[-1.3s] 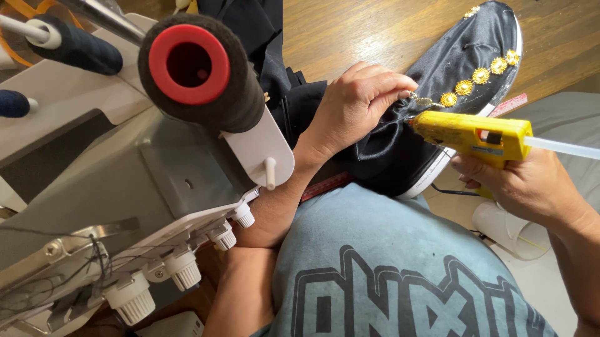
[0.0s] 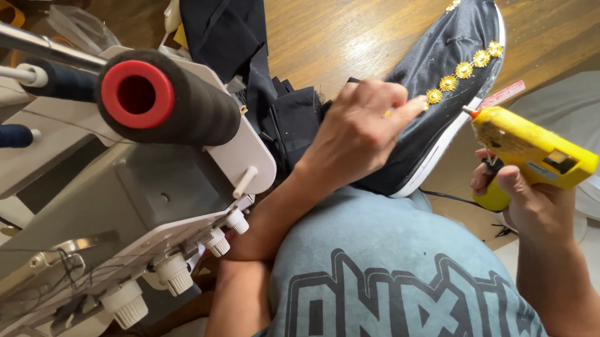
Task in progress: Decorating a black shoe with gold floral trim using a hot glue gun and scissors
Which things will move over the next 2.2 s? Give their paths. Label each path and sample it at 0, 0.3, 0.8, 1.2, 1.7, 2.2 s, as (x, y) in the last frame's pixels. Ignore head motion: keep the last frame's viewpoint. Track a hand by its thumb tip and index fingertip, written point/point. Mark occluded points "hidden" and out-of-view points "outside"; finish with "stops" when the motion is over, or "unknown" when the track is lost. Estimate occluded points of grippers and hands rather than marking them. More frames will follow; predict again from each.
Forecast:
yellow hot glue gun: (527, 150) (537, 155) (543, 158) (537, 156) (547, 62) (547, 14)
left hand: (394, 116)/(415, 93) (423, 132)/(414, 114) (409, 104)/(393, 79) (359, 114)/(359, 121) (346, 113)/(345, 109) (363, 123)/(352, 118)
right hand: (508, 170)/(500, 146) (519, 177)/(499, 153) (527, 180)/(508, 152) (524, 167)/(488, 157) (520, 82)/(540, 80) (522, 41)/(558, 22)

